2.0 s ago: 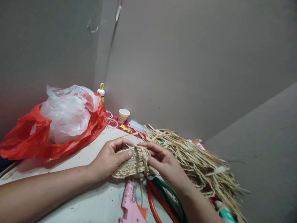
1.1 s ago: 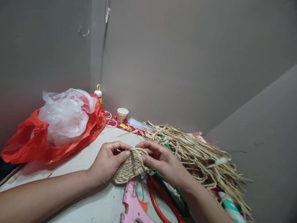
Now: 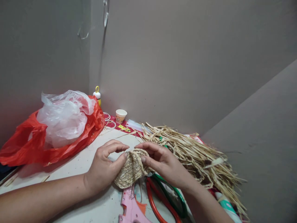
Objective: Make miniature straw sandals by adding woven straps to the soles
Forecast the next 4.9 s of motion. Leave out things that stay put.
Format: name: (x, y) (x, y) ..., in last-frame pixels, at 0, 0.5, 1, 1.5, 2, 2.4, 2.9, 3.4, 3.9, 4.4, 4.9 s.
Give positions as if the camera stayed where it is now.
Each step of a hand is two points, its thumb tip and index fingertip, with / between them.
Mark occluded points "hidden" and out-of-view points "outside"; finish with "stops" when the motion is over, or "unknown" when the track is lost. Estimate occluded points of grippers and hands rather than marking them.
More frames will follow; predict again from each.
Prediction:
woven straw sandal sole with strap: (130, 169) (131, 172) (132, 171) (133, 166) (129, 165) (127, 167) (124, 159) (122, 161) (122, 164) (121, 166) (121, 167)
left hand: (125, 154)/(129, 152) (129, 158)/(134, 157) (130, 154)/(132, 154) (130, 154)/(134, 151) (122, 141)/(130, 148) (136, 155)/(136, 170) (133, 152)/(135, 147) (135, 155)/(134, 148) (134, 157)/(136, 158) stops
right hand: (140, 157)/(136, 152) (139, 159)/(134, 153) (141, 158)/(136, 150) (144, 157)/(138, 151) (145, 159)/(142, 154) (144, 159)/(139, 152) (144, 158)/(141, 156) (138, 159)/(140, 164) (136, 159)/(139, 165) (134, 159)/(137, 164) (136, 161)/(138, 163)

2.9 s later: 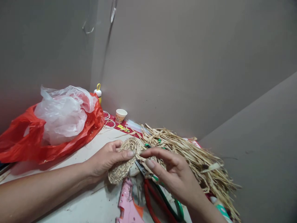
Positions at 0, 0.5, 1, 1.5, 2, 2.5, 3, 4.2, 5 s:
woven straw sandal sole with strap: (125, 160) (124, 163) (123, 166) (122, 167) (122, 168) (122, 169) (122, 169) (120, 164) (112, 160)
left hand: (136, 154)/(136, 148) (138, 157)/(136, 149) (136, 160)/(137, 160) (137, 160)/(139, 159) (138, 159)/(138, 161) (137, 163)/(141, 161) (136, 163)/(137, 161) (130, 150)/(137, 154) (123, 142)/(128, 156)
right hand: (147, 161)/(144, 158) (140, 162)/(142, 167) (139, 161)/(140, 167) (136, 161)/(139, 166) (138, 164)/(139, 165) (141, 155)/(141, 168) (140, 165)/(141, 171) (156, 150)/(150, 145) (148, 152)/(139, 131)

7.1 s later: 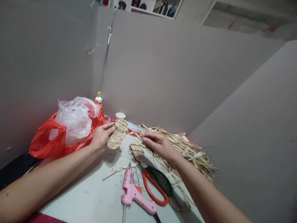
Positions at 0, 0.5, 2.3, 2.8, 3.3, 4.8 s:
woven straw sandal sole with strap: (117, 134) (113, 140) (111, 157) stops
red and green handled scissors: (150, 177) (150, 177) (155, 174) (134, 183) (125, 173) (133, 173)
left hand: (118, 128)/(117, 124) (113, 135)/(112, 130) (121, 147)/(125, 146) (119, 145)/(121, 146) stops
right hand: (143, 139)/(140, 140) (153, 167)/(153, 169) (166, 166)/(147, 182) (136, 171)/(126, 191) (126, 163)/(116, 178) (132, 161)/(126, 180)

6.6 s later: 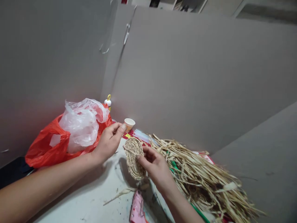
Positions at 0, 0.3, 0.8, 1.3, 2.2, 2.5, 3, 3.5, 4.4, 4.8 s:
woven straw sandal sole with strap: (135, 158) (150, 164) (151, 174) (150, 172) (141, 173) (144, 174) (147, 183) (149, 186) (150, 193) (150, 193)
right hand: (136, 155)/(138, 151) (150, 160)/(148, 153) (151, 173)/(143, 162) (147, 174)/(141, 174) (148, 170)/(150, 154) (151, 166)/(149, 149) (151, 165)/(148, 157) (157, 168)/(152, 162) (161, 173)/(152, 171) (157, 172)/(151, 169)

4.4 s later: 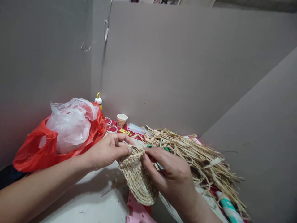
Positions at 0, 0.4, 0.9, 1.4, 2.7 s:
woven straw sandal sole with strap: (138, 175) (138, 175) (138, 174) (130, 168) (122, 166)
pink hot glue gun: (138, 212) (138, 212) (138, 212) (138, 212) (177, 177)
left hand: (134, 152)/(135, 150) (134, 152)/(136, 150) (135, 155)/(136, 150) (131, 155)/(130, 153) (128, 154)/(128, 149)
right hand: (146, 157)/(139, 156) (144, 156)/(138, 155) (138, 154)/(135, 153) (135, 156)/(131, 154) (161, 181)/(160, 193)

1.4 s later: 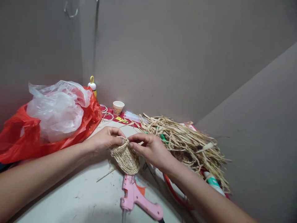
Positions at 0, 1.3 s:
woven straw sandal sole with strap: (125, 155) (117, 154)
pink hot glue gun: (134, 195) (176, 164)
right hand: (130, 143)/(126, 142) (157, 167)/(155, 178)

